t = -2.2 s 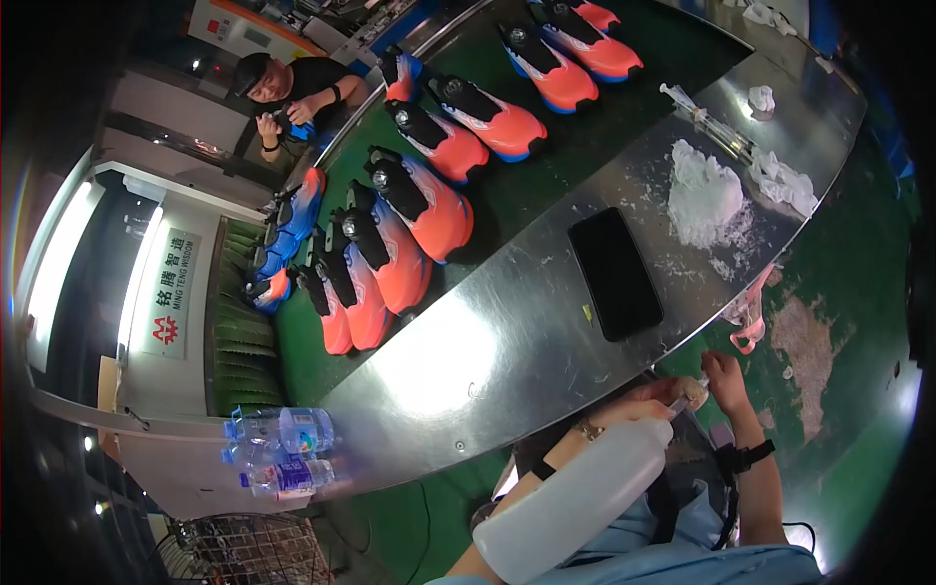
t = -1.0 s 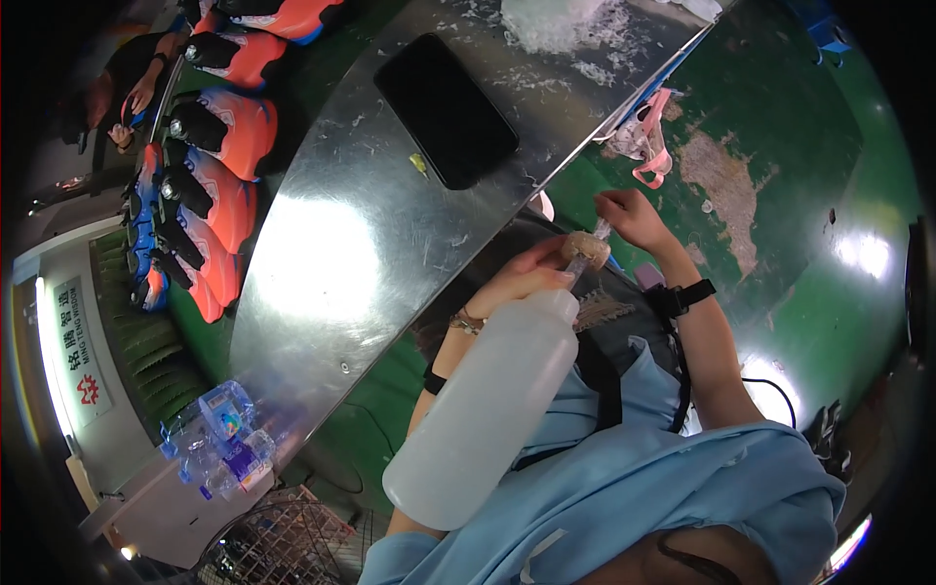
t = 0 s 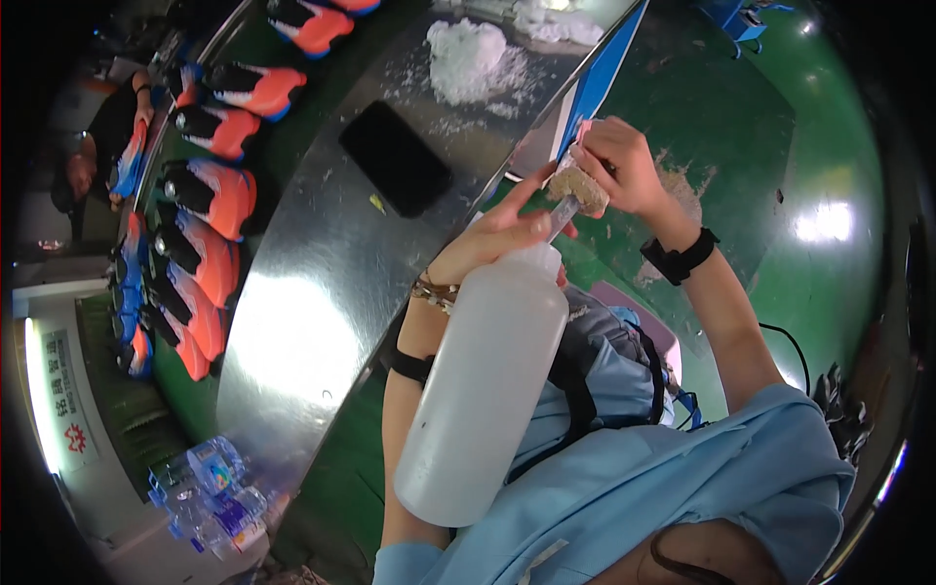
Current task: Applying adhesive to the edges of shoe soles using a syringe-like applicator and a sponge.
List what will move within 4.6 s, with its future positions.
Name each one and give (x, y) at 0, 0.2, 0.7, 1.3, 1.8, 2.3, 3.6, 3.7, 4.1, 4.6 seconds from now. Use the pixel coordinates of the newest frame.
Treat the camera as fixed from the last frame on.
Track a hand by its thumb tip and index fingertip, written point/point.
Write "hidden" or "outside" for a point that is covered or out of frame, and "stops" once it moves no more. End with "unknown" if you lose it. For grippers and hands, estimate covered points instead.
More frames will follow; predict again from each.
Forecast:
white plastic bottle: (483, 388) (463, 391) (254, 190) (343, 7) outside stops
syringe with sponge collar: (576, 190) (596, 128) (574, 104) (632, 114) (620, 95) (599, 92) (556, 107) (549, 107) (558, 130) (524, 141)
crumpled white tissue: (557, 23) (557, 23) (557, 23) (557, 23) (557, 23) (567, 29) (476, 57) (473, 60) (420, 63) (428, 119)
left hand: (541, 221)/(554, 173) (503, 244)/(497, 142) unknown
right hand: (576, 153)/(587, 158) (593, 88)/(603, 98) (596, 106)/(579, 115) (643, 131)/(630, 128) (629, 103)/(617, 102) (610, 102)/(602, 109) (573, 125)/(573, 102) (572, 127)/(571, 99) (569, 150)/(572, 128) (540, 159)/(535, 142)

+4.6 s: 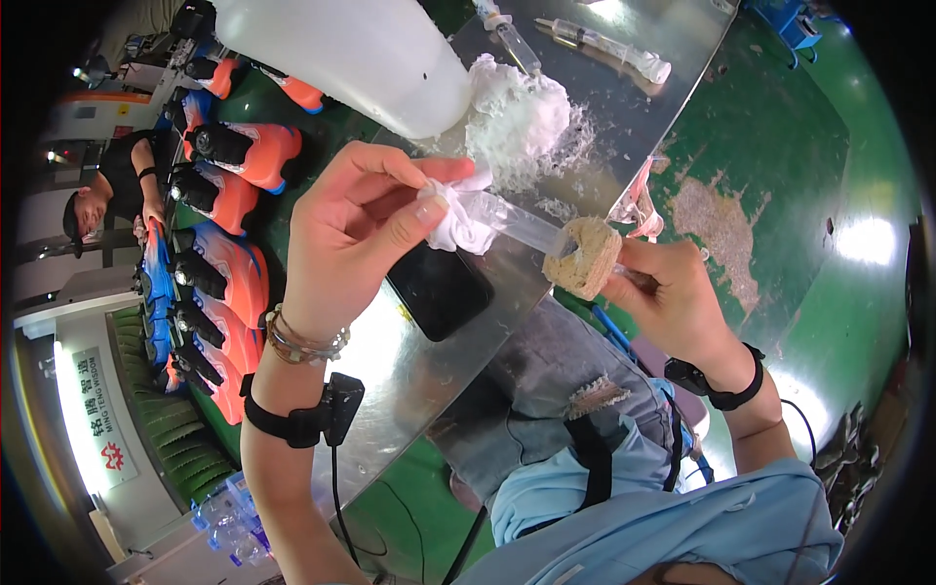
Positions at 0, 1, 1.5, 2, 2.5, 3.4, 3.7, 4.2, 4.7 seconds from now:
syringe with sponge collar: (581, 256) (585, 283) (644, 316) (531, 442) (590, 373) (558, 385) (562, 406) (544, 436) (496, 461)
crumpled white tissue: (461, 214) (453, 248) (493, 148) stops
left hand: (432, 208)/(419, 180) (421, 217)/(419, 192) (454, 241)/(468, 209) (426, 440)/(409, 445) (400, 325)/(377, 306) (427, 328)/(415, 312) (441, 333)/(427, 320) (422, 383)/(417, 372) (401, 442)/(408, 434)
right hand: (596, 286)/(594, 256) (611, 310)/(608, 276) (644, 341)/(651, 320) (578, 428)/(571, 416) (605, 393)/(604, 378) (580, 407)/(579, 391) (580, 428)/(580, 416) (568, 457)/(569, 437) (521, 480)/(516, 458)

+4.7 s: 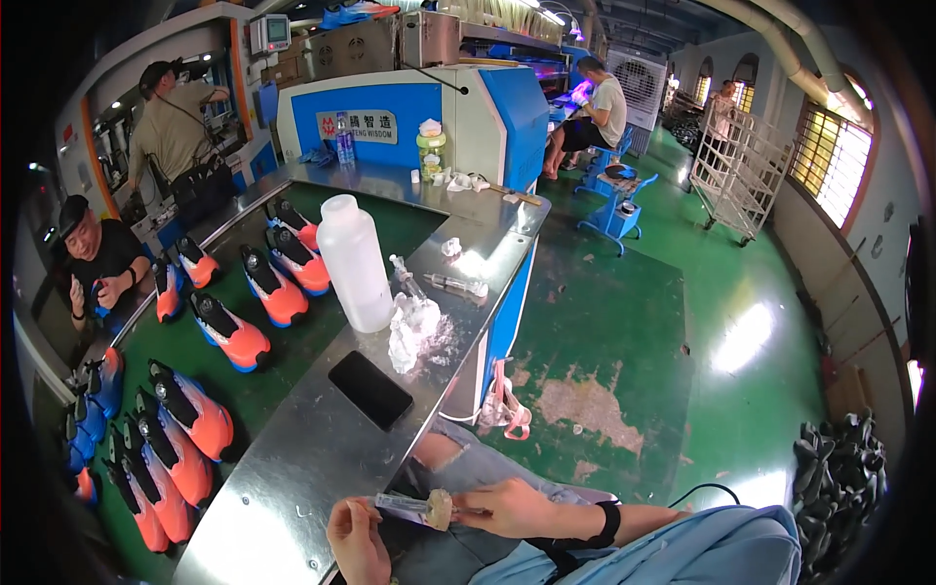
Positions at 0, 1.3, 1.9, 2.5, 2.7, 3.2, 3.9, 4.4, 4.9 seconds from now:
syringe with sponge collar: (436, 510) (451, 502) (416, 500) (407, 504) (398, 501) (391, 488) (378, 470) (396, 464) (393, 454)
yellow needle tip: hidden hidden hidden hidden hidden (352, 444) (369, 457) (392, 453) (388, 443)
left hand: (359, 505)/(365, 501) (366, 475)/(387, 472) (327, 470)/(351, 470) (321, 470)/(345, 469) (312, 466)/(336, 464) (334, 458)/(337, 433) (344, 450)/(336, 435) (377, 447)/(371, 431) (377, 437)/(372, 415)
right hand: (460, 521)/(450, 505) (476, 513)/(468, 513) (439, 515)/(433, 501) (433, 502)/(429, 532) (427, 496)/(425, 530) (416, 496)/(386, 477) (398, 503)/(387, 508) (415, 487)/(397, 512) (416, 486)/(400, 500)

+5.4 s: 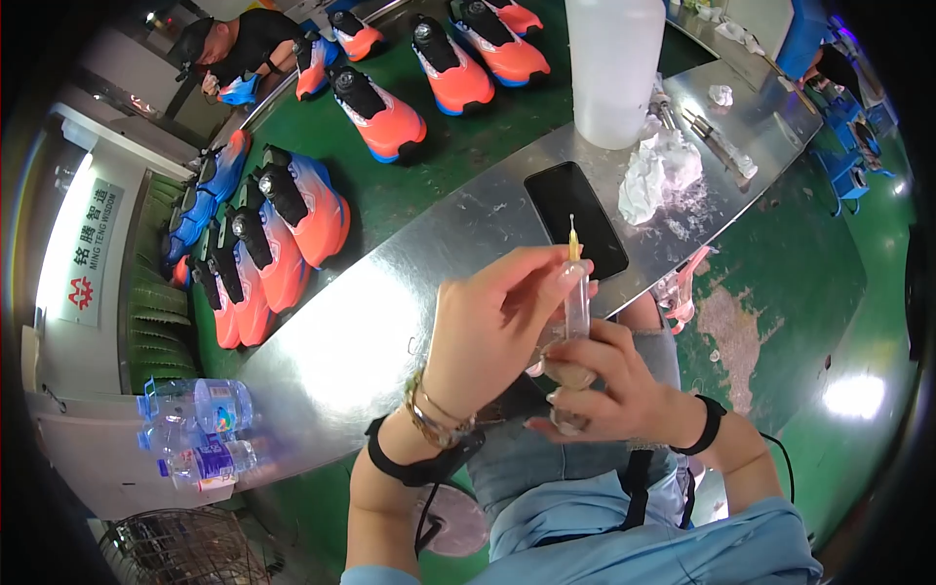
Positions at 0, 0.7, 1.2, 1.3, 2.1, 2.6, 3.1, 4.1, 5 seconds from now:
syringe with sponge collar: (573, 358) (721, 258) (723, 271) (720, 263) (730, 269) (725, 261) (752, 329) (700, 380) (593, 403)
yellow needle tip: (573, 244) (657, 215) (698, 200) (692, 188) (690, 206) (689, 190) (632, 205) (502, 300) (471, 358)
coral and blue sneaker: (219, 304) (221, 322) (205, 295) (192, 281) (419, 291) (397, 310) (373, 327) (365, 318) (351, 329)
left hand: (560, 278)/(564, 260) (198, 269)/(184, 282) (210, 294)/(188, 298) (199, 283)/(172, 293) (363, 311)/(398, 239) (344, 231)/(333, 201) (299, 315)/(275, 196) (301, 355)/(268, 177) (188, 281)/(187, 232)
right hand: (547, 410)/(558, 394) (693, 311)/(730, 254) (733, 325)/(743, 265) (739, 336)/(735, 256) (773, 337)/(737, 278) (763, 334)/(724, 278) (849, 424)/(785, 338) (827, 417)/(744, 475) (716, 406)/(628, 458)

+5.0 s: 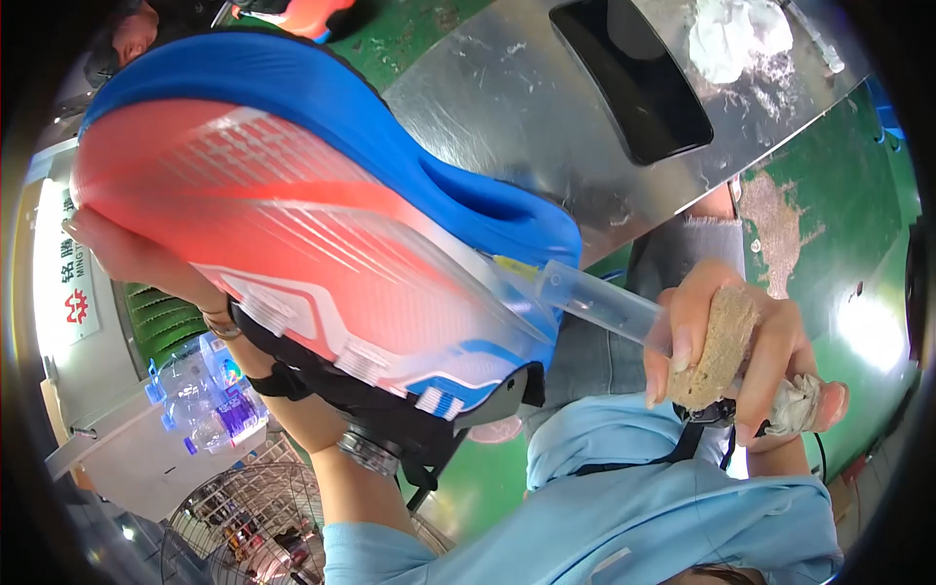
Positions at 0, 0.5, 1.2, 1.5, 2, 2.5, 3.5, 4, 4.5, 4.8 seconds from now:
syringe with sponge collar: (705, 348) (704, 335) (653, 286) (665, 306) (679, 389) (777, 464) (841, 438) (796, 434) (859, 399) (861, 327)
yellow needle tip: (516, 268) (575, 266) (556, 204) (556, 240) (562, 312) (675, 341) (795, 262) (776, 233) (875, 215) (850, 171)
coral and blue sneaker: (329, 241) (364, 240) (392, 251) (456, 297) (492, 313) (525, 305) (612, 234) (612, 172) (522, 166) (330, 110)
left hand: (87, 275)/(100, 200) (136, 193)/(170, 137) (249, 346)/(260, 322) (422, 436)/(430, 391) (520, 456)/(526, 374) (593, 419)/(633, 336) (693, 257)/(677, 170) (673, 172)/(678, 156) (634, 172)/(652, 164) (327, 136)/(393, 138)
right hand: (863, 401)/(742, 439) (827, 396)/(732, 413) (747, 368)/(673, 370) (810, 348)/(709, 385) (814, 432)/(710, 467) (822, 560)/(762, 560) unknown

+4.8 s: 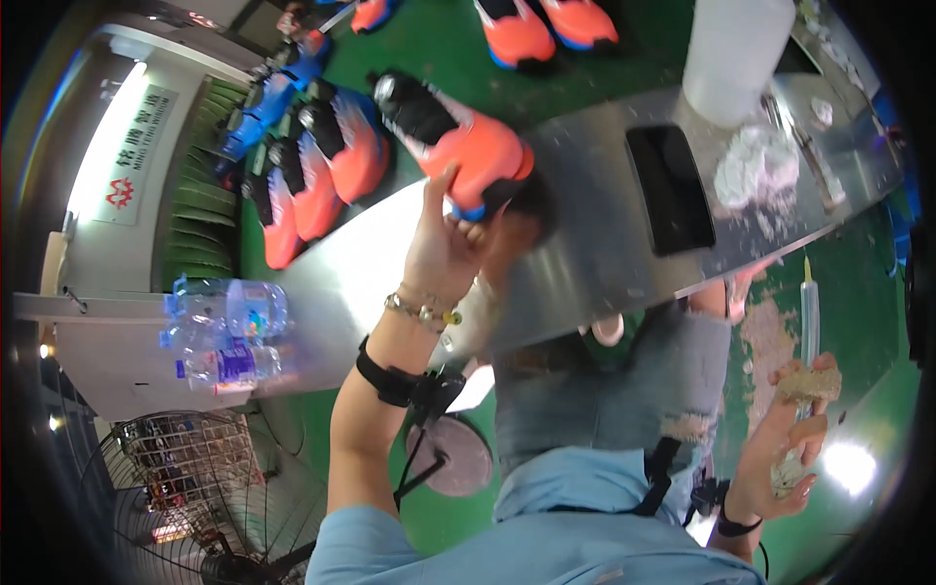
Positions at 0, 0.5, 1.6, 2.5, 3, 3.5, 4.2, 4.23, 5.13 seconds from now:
syringe with sponge collar: (807, 385) (809, 285) (815, 262) (815, 257) (821, 266) (882, 367) (850, 360) (844, 356) (712, 328)
yellow needle tip: (807, 269) (797, 194) hidden (806, 187) (802, 188) (694, 171) (677, 193) (673, 194) (595, 241)
coral and blue sneaker: (456, 146) (383, 43) (345, 49) (345, 49) (345, 49) (345, 49) (345, 49) (345, 49) hidden
coral and blue sneaker: (272, 212) (272, 212) (273, 208) (539, 224) (524, 213) (592, 210) (589, 172) (593, 162) (518, 169)
left hand: (449, 164)/(490, 186) (373, 45)/(404, 54) (273, 197)/(249, 202) (460, 212)/(511, 154) (447, 99)/(462, 105) (594, 191)/(495, 17) (589, 268)/(509, 14) (587, 251)/(491, 11) (292, 98)/(310, 37)
right hand: (804, 483)/(786, 452) (823, 370)/(798, 341) (834, 315)/(818, 289) (833, 314)/(798, 303) (853, 335)/(809, 318) unknown

